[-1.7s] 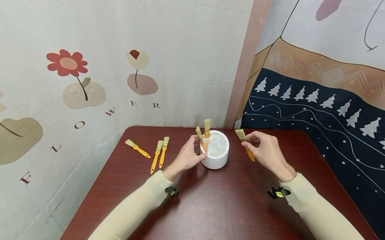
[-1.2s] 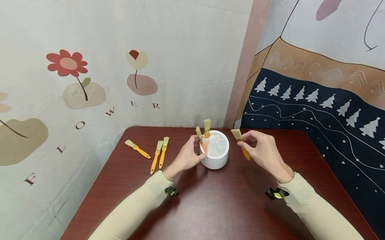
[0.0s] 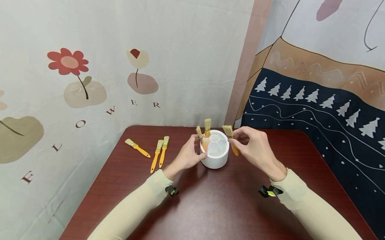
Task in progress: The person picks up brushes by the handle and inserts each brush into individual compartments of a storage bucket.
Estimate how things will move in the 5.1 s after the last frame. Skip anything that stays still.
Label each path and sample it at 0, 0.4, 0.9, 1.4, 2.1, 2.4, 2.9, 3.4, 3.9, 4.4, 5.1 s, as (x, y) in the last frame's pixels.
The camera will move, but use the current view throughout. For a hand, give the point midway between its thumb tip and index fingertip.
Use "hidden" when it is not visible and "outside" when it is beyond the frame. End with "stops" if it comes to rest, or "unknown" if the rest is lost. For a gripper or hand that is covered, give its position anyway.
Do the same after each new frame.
yellow-handled paintbrush: (231, 139) (228, 139) (223, 138) (219, 139) (217, 141) (216, 142) (216, 144) (215, 148) (214, 150) (212, 151) (208, 151)
right hand: (226, 140) (223, 140) (218, 139) (214, 140) (212, 140) (211, 140) (210, 143) (210, 148) (209, 152) (208, 155) (207, 154)

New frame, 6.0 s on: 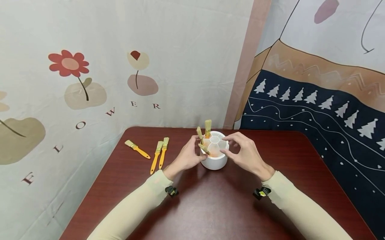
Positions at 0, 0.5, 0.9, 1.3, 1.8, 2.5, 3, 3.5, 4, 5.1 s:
yellow-handled paintbrush: (207, 151) (207, 151) (207, 151) (207, 151) (205, 150) (202, 147) (201, 145) (201, 144) stops
left hand: (199, 147) (200, 148) (200, 147) (200, 147) (200, 146) (196, 146) (190, 148) (176, 147) (161, 146) (161, 150)

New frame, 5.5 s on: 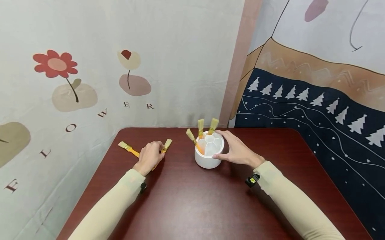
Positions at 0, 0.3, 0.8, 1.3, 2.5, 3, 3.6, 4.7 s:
yellow-handled paintbrush: (196, 142) (195, 141) (195, 139) (196, 137) (197, 134) stops
yellow-handled paintbrush: (162, 153) (164, 152) (167, 151) (170, 153) (171, 150) (175, 145) (179, 139) (190, 136)
left hand: (158, 151) (160, 151) (164, 150) (167, 152) (167, 149) (172, 144) (176, 138) (183, 134)

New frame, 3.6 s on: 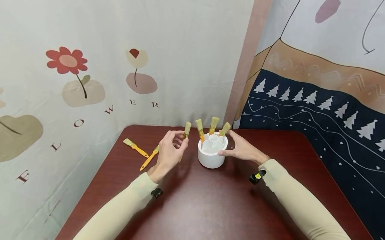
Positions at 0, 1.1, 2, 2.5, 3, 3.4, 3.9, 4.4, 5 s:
yellow-handled paintbrush: (201, 132) (201, 132) (201, 132) (201, 132) (206, 129) (207, 128) stops
yellow-handled paintbrush: (184, 138) (195, 135) (200, 140) (200, 142) (199, 141) (198, 140) stops
yellow-handled paintbrush: (150, 157) (150, 157) (150, 157) (150, 157) (150, 157) (150, 157) (150, 157) (150, 157) (154, 149)
left hand: (181, 137) (188, 133) (194, 140) (193, 141) (191, 141) (185, 141) (174, 144) (162, 144) (153, 148)

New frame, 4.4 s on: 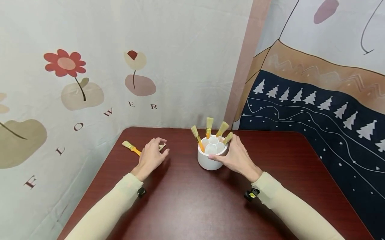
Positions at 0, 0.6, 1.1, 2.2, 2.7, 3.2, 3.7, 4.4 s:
yellow-handled paintbrush: (161, 147) (154, 153) (155, 154) (164, 156) (166, 155) (170, 150) (172, 145) (181, 137)
left hand: (161, 146) (152, 149) (152, 152) (161, 157) (162, 156) (166, 150) (170, 143) (175, 134)

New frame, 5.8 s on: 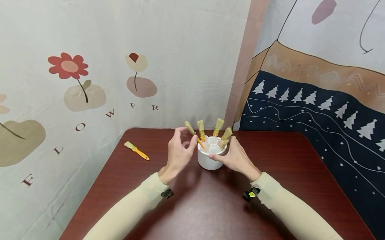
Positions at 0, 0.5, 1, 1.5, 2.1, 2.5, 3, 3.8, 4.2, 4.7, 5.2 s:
yellow-handled paintbrush: (218, 129) (218, 129) (218, 129) (218, 129) (218, 129) (219, 129) (221, 130) (224, 131) stops
yellow-handled paintbrush: (202, 132) (202, 132) (202, 132) (202, 132) (202, 132) (203, 132) (205, 131) (208, 129) stops
yellow-handled paintbrush: (196, 136) (199, 138) (199, 140) (200, 142) (198, 144) (199, 143) (199, 141) (200, 140) stops
yellow-handled paintbrush: (137, 151) (137, 151) (137, 151) (137, 151) (137, 151) (137, 151) (137, 151) (137, 151) (137, 153) (139, 151) (151, 153)
left hand: (188, 134) (192, 137) (194, 140) (194, 142) (194, 145) (189, 145) (173, 145) (150, 147) (137, 150) (137, 153) (149, 155)

